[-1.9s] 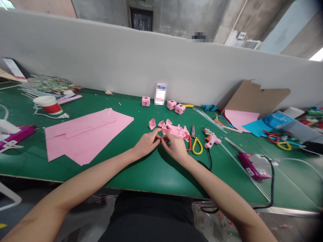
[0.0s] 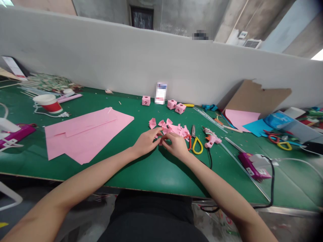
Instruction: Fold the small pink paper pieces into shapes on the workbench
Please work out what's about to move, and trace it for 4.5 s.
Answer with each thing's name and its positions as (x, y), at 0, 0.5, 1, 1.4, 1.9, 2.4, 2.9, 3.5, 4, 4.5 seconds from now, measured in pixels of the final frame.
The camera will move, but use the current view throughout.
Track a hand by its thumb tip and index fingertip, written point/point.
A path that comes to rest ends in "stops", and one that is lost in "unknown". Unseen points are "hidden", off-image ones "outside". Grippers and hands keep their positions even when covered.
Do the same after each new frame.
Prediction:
small folded pink paper piece: (163, 140) (163, 139) (165, 134) (163, 135) (164, 135) (165, 133) (164, 134) stops
left hand: (161, 139)/(164, 131) (159, 137)/(161, 129) (161, 137)/(161, 127) (158, 135)/(161, 127) (161, 137)/(164, 131) (158, 134)/(159, 128) (157, 136)/(161, 128) (154, 133)/(155, 126) (157, 132)/(158, 125) (159, 132)/(158, 125)
right hand: (163, 141)/(162, 142) (166, 138)/(167, 140) (165, 136)/(166, 140) (162, 138)/(163, 137) (163, 138)/(163, 138) (167, 135)/(167, 134) (163, 138)/(164, 140) (167, 134)/(165, 132) (165, 136)/(165, 137) (163, 135)/(165, 134)

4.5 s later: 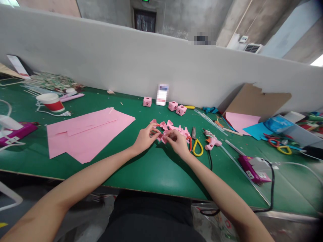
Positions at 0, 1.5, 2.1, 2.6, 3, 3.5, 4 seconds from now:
left hand: (160, 134)/(159, 126) (165, 134)/(163, 128) (165, 137)/(163, 129) (160, 135)/(159, 128) (161, 135)/(161, 131) (160, 135)/(160, 132) (161, 134)/(161, 133)

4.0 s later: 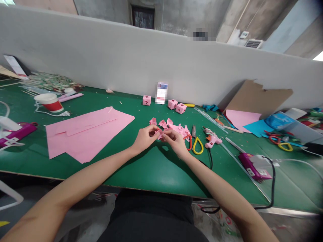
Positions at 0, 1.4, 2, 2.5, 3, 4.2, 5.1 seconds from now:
right hand: (163, 135)/(162, 134) (163, 136)/(164, 140) (163, 137)/(164, 140) (164, 134)/(163, 135) (162, 137)/(161, 136) (163, 136)/(162, 137) (163, 138)/(166, 142)

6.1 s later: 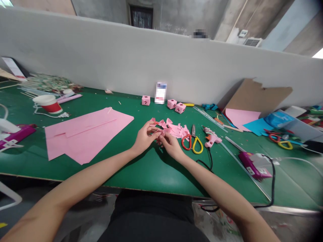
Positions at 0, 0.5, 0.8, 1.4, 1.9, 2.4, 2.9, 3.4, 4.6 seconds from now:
left hand: (161, 133)/(157, 125) (162, 133)/(159, 128) (161, 135)/(161, 130) (161, 137)/(162, 131) (163, 136)/(163, 135) (162, 138)/(162, 137) (162, 138)/(162, 133) (162, 141)/(164, 133) (164, 135)/(164, 140)
right hand: (159, 136)/(158, 140) (164, 133)/(163, 132) (164, 135)/(162, 136) (163, 136)/(162, 137) (166, 134)/(164, 136) (163, 138)/(163, 139) (164, 138)/(164, 138) (164, 142)/(166, 144) (165, 136)/(167, 142)

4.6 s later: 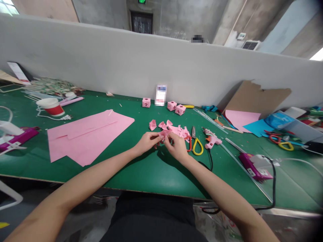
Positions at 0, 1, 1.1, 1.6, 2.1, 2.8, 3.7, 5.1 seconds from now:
left hand: (164, 137)/(164, 142) (160, 134)/(161, 133) (161, 134)/(161, 132) (162, 137)/(163, 132) (162, 139)/(164, 134) (161, 138)/(161, 133) (166, 140)/(165, 138) (161, 136)/(163, 133)
right hand: (165, 137)/(167, 143) (160, 139)/(161, 145) (163, 136)/(163, 141) (165, 136)/(165, 137) (161, 139)/(163, 140) (162, 140)/(163, 142) (168, 136)/(172, 141) (164, 137)/(163, 137)

